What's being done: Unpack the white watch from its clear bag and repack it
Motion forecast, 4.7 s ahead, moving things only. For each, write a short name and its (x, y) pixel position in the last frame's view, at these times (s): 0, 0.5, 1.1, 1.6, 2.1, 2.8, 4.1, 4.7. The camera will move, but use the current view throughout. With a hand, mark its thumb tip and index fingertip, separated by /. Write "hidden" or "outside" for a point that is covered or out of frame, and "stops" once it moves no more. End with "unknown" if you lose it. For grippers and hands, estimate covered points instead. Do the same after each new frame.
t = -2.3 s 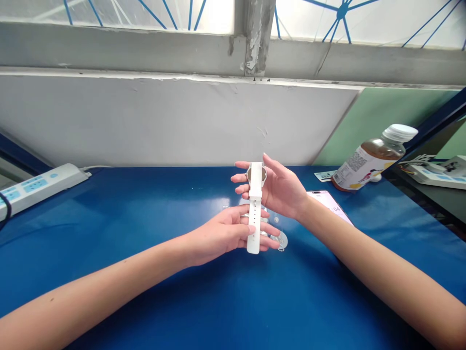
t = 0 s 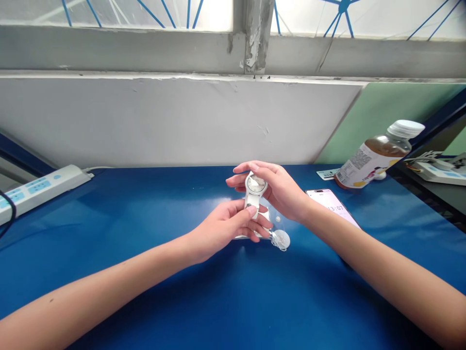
white wristwatch: (253, 193) (261, 204) (273, 217) (290, 218) (280, 219) (272, 218) (269, 220) (269, 223)
left hand: (264, 205)/(268, 214) (248, 217)/(255, 214) (258, 239)/(263, 211) (254, 236)/(260, 213) stops
right hand: (247, 164)/(235, 173) (269, 210)/(255, 205) (285, 228)/(277, 216) (299, 224)/(294, 220) (286, 228)/(275, 217) (284, 229)/(269, 215) (283, 235)/(272, 225) (282, 237)/(271, 222)

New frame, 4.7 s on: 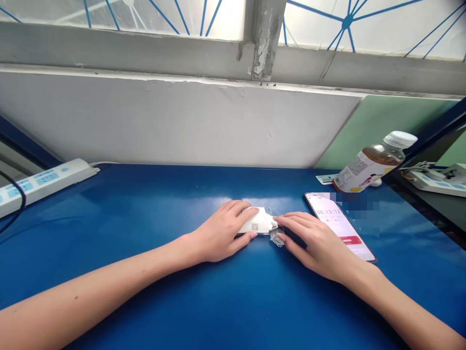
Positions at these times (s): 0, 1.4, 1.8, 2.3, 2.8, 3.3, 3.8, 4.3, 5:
left hand: (255, 234)/(261, 214) (256, 238)/(260, 213) (255, 239)/(261, 213) (255, 239)/(261, 213) (255, 239)/(262, 213) (256, 238)/(261, 213) (255, 237)/(261, 213) (256, 236)/(261, 213) (257, 240)/(254, 206)
right hand: (282, 237)/(272, 222) (281, 238)/(270, 216) (289, 227)/(280, 211) (281, 242)/(266, 223) (277, 245)/(263, 217) (278, 243)/(263, 218) (275, 243)/(261, 219) (265, 255)/(260, 220) (267, 233)/(261, 222)

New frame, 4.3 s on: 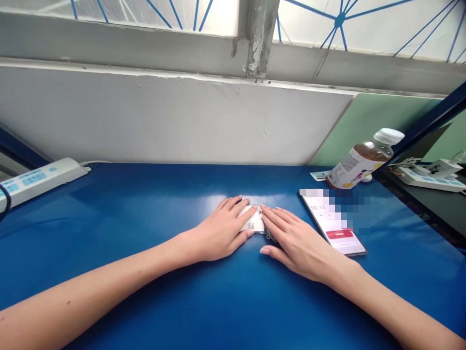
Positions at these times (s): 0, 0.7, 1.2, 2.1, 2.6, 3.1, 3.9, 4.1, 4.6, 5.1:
white wristwatch: hidden hidden hidden (276, 213) (266, 230) (263, 224) stops
clear plastic bag with card insert: (252, 220) (249, 220) (252, 222) (274, 218) (266, 234) (263, 227) stops
round white tag on string: hidden hidden (272, 232) (269, 221) (257, 226) (255, 219) (251, 218) (251, 218) (251, 218) (245, 218)
left hand: (252, 233)/(257, 210) (254, 236)/(250, 203) (254, 236)/(255, 210) (254, 247)/(253, 193) (252, 261)/(263, 208) (253, 253)/(258, 208) (252, 252)/(253, 213) (254, 251)/(258, 205) (254, 253)/(253, 216) (253, 253)/(250, 221)
right hand: (261, 251)/(256, 217) (263, 229)/(257, 219) (277, 224)/(260, 211) (292, 200)/(283, 201) (282, 216)/(263, 207) (269, 242)/(261, 207) (270, 241)/(262, 207) (269, 241)/(262, 206) (273, 244)/(267, 203) (273, 243)/(266, 203)

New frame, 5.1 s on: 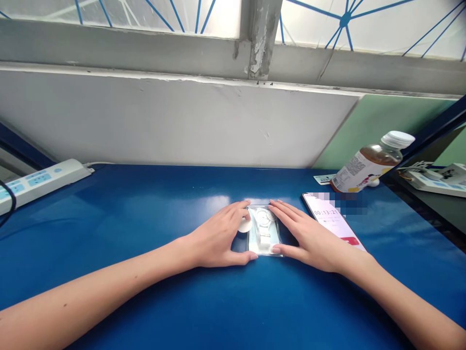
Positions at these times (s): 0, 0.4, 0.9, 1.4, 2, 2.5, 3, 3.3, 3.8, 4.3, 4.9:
clear plastic bag with card insert: (264, 230) (264, 230) (264, 230) (264, 230) (264, 230) (264, 230) (264, 230) (264, 230) (264, 230) (263, 228) (256, 222)
round white tag on string: (245, 224) (244, 218) (245, 217) (243, 218) (242, 217) hidden hidden hidden hidden hidden (250, 201)
left hand: (253, 260)/(250, 227) (253, 259)/(256, 216) (254, 258)/(255, 212) (253, 257)/(250, 220) (253, 255)/(253, 209) (254, 259)/(258, 210) (254, 260)/(258, 212) (255, 260)/(256, 211) (254, 260)/(257, 211) (252, 253)/(257, 211) (252, 243)/(254, 207)
right hand: (273, 250)/(268, 208) (273, 250)/(269, 208) (273, 250)/(268, 208) (274, 249)/(268, 207) (273, 250)/(269, 209) (275, 252)/(269, 206) (276, 255)/(271, 206) (275, 256)/(270, 207) (276, 255)/(270, 206) (276, 251)/(268, 207) (277, 232)/(270, 215)

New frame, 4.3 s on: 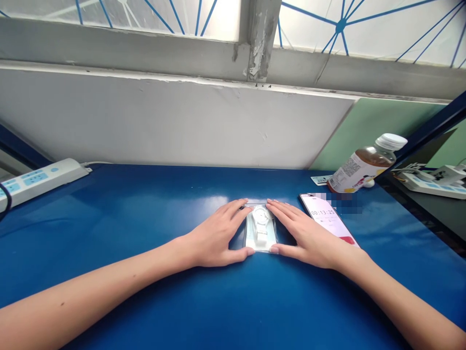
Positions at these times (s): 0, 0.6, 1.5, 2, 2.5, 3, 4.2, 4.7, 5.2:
clear plastic bag with card insert: (261, 227) (255, 221) (256, 222) (257, 222) (259, 219) (259, 216) (259, 227) stops
left hand: (251, 252)/(255, 211) (250, 242)/(252, 207) (249, 240)/(248, 208) (250, 239)/(249, 208) (249, 228)/(247, 212) (242, 225)/(251, 202) (249, 247)/(249, 213) stops
right hand: (273, 250)/(266, 206) (275, 231)/(268, 215) (275, 234)/(265, 207) (276, 235)/(267, 205) (278, 234)/(265, 208) (283, 220)/(273, 202) (273, 244)/(268, 210) (278, 247)/(272, 206) unknown

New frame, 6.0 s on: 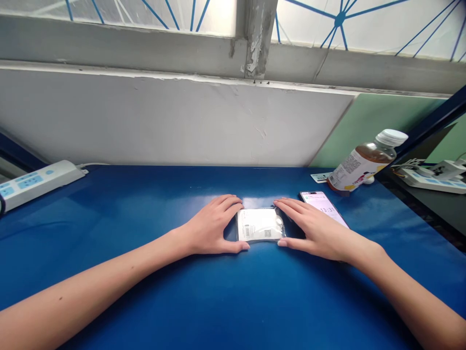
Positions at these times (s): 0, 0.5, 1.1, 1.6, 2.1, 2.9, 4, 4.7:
left hand: (248, 250)/(248, 212) (248, 246)/(247, 210) (249, 245)/(248, 210) (249, 244)/(249, 210) (248, 244)/(248, 210) (246, 244)/(247, 211) (244, 243)/(251, 214) (241, 237)/(245, 209)

